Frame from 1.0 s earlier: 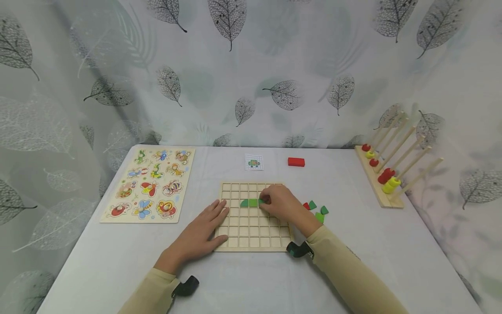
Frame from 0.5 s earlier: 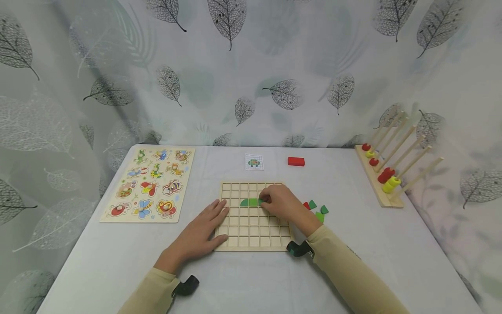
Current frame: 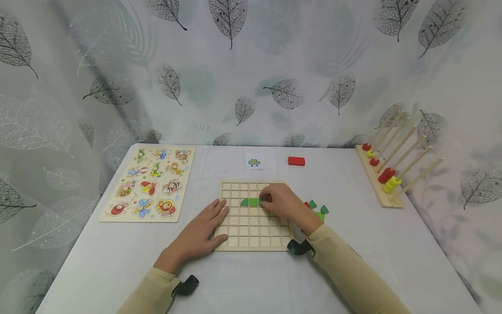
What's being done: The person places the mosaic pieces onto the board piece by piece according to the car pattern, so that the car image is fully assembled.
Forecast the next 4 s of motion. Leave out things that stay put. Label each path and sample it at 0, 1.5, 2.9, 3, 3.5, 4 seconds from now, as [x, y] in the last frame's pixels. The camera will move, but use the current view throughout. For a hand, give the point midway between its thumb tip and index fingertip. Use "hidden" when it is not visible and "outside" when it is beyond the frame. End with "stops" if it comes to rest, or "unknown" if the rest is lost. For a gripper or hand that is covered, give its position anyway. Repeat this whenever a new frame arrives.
right hand: [263, 202] [290, 188] [316, 199] [316, 200] [314, 205] [315, 205]

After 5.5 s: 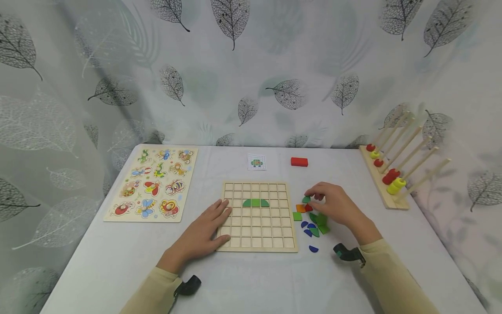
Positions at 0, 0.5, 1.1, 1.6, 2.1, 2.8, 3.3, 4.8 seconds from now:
dark green quarter-circle piece: [307, 200] [297, 200] [286, 198] [277, 199] [270, 199] [258, 201] [252, 201] [238, 209]
right hand: [309, 201] [300, 202] [289, 201] [280, 201] [273, 201] [261, 203] [255, 202] [240, 210]

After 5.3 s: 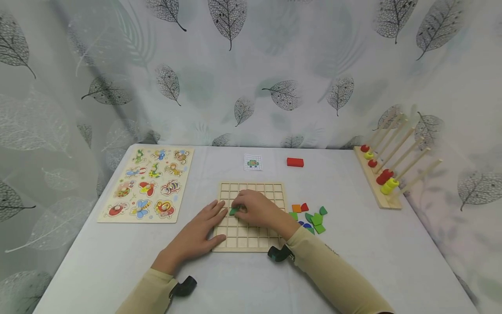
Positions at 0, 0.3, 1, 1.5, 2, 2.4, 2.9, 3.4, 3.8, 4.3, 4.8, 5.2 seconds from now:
right hand: [235, 212] [235, 213] [236, 214] [239, 210] [260, 204] [276, 201] [289, 203] [295, 210] [294, 218] stops

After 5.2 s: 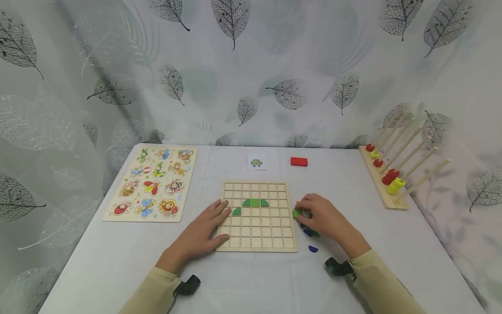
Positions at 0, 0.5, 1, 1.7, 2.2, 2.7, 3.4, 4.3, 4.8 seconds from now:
light green square piece: [296, 214] [294, 211] [289, 208] [283, 206] [273, 205] [267, 206] [255, 205] [247, 207] [247, 210]
right hand: [297, 216] [294, 214] [290, 211] [284, 210] [275, 208] [267, 209] [255, 207] [247, 208] [246, 211]

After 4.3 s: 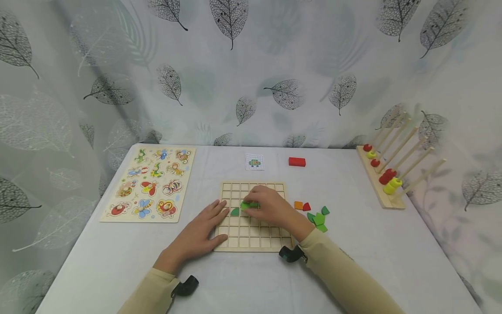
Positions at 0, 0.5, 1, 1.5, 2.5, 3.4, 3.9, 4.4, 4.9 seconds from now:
right hand: [246, 208] [244, 211] [245, 213] [245, 214] [249, 209] [266, 201] [275, 198] [286, 193] [297, 194]

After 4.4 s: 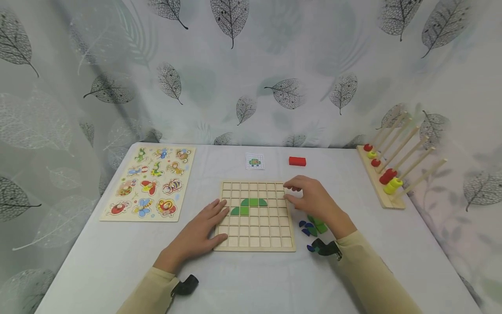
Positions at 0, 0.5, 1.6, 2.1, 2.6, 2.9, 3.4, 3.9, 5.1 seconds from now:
orange square piece: [298, 205] [298, 205] [298, 204] [298, 205] [298, 205] [298, 204] [298, 202] [296, 200] [288, 202]
right hand: [287, 193] [297, 194] [300, 204] [299, 207] [299, 207] [299, 206] [299, 204] [297, 203] [288, 204]

